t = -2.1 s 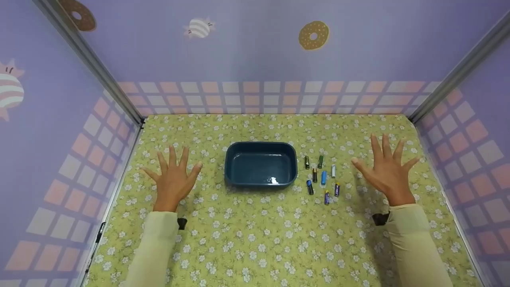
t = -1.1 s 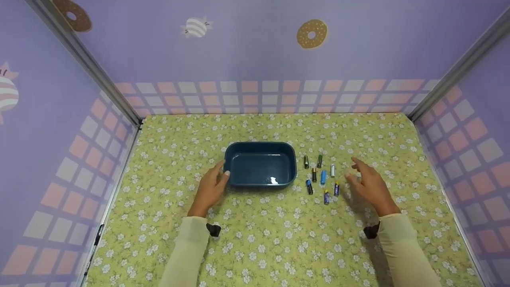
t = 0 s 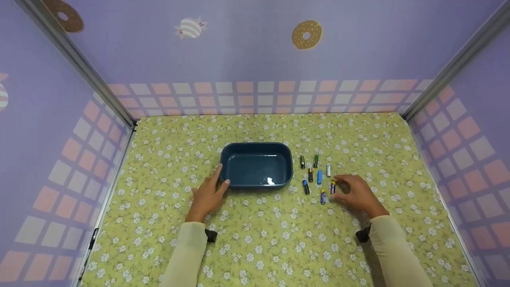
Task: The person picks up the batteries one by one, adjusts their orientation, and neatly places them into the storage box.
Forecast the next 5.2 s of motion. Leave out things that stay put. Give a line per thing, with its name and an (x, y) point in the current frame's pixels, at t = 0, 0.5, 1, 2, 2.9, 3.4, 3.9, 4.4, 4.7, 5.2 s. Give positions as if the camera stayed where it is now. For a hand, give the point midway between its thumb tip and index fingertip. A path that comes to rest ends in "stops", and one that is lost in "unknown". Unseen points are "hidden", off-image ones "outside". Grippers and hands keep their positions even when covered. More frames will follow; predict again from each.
dark blue battery with yellow tip: (333, 187) (333, 188) (333, 188) (333, 184) (316, 162) (298, 151) (280, 147) (260, 146) (248, 149) (235, 154)
right hand: (329, 183) (327, 185) (327, 186) (328, 182) (311, 159) (293, 150) (273, 145) (255, 145) (243, 148) (231, 153)

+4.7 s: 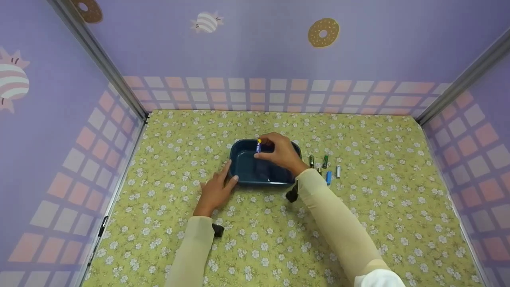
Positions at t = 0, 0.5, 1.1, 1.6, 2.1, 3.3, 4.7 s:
dark blue battery with yellow tip: (259, 146) (245, 150) (239, 158) (238, 162) stops
right hand: (254, 144) (241, 149) (235, 156) (235, 160) (234, 162) (235, 160) (317, 131)

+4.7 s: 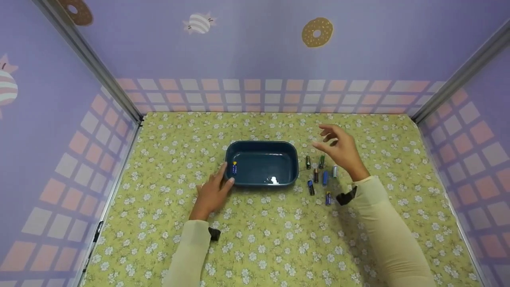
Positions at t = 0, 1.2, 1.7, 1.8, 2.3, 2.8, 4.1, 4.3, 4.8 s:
white battery: (335, 171) (335, 171) (335, 171) (335, 171) (335, 171) (334, 170) (322, 159) (317, 157) (298, 151)
right hand: (312, 132) (332, 160) (330, 165) (330, 166) (329, 169) (329, 169) (317, 157) (311, 155) (293, 148)

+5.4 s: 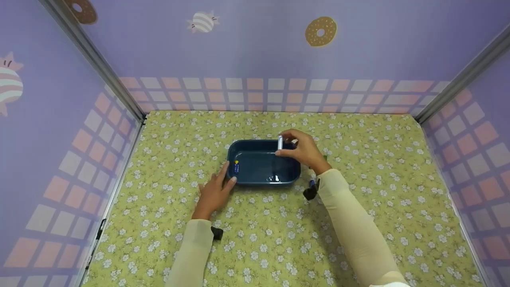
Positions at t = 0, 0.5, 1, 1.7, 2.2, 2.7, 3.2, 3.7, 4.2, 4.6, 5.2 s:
white battery: (280, 143) (260, 144) (248, 149) (240, 159) (240, 162) (240, 163) stops
right hand: (274, 141) (255, 143) (243, 148) (235, 157) (235, 161) (235, 162) (235, 163) (235, 164) (234, 164) (235, 164) (246, 153)

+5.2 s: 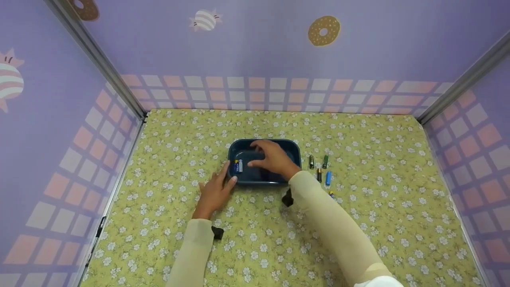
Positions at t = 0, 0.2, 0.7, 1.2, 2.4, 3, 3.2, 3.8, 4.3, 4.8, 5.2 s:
right hand: (247, 152) (256, 145) (298, 141) (325, 156) (325, 190) (325, 195) (325, 195) (325, 197) (325, 197) (325, 196) (327, 191)

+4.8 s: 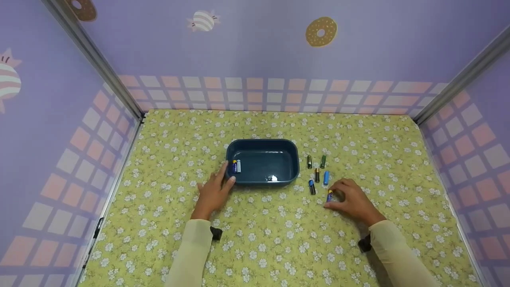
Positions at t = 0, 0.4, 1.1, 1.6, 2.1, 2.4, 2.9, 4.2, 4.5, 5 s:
blue battery with yellow tip: (329, 196) (331, 191) (324, 179) (310, 169) (292, 160) (283, 156) (268, 152) (241, 156) (240, 159) (239, 162)
right hand: (323, 195) (325, 190) (318, 177) (305, 167) (287, 160) (278, 155) (263, 151) (237, 155) (235, 157) (234, 162)

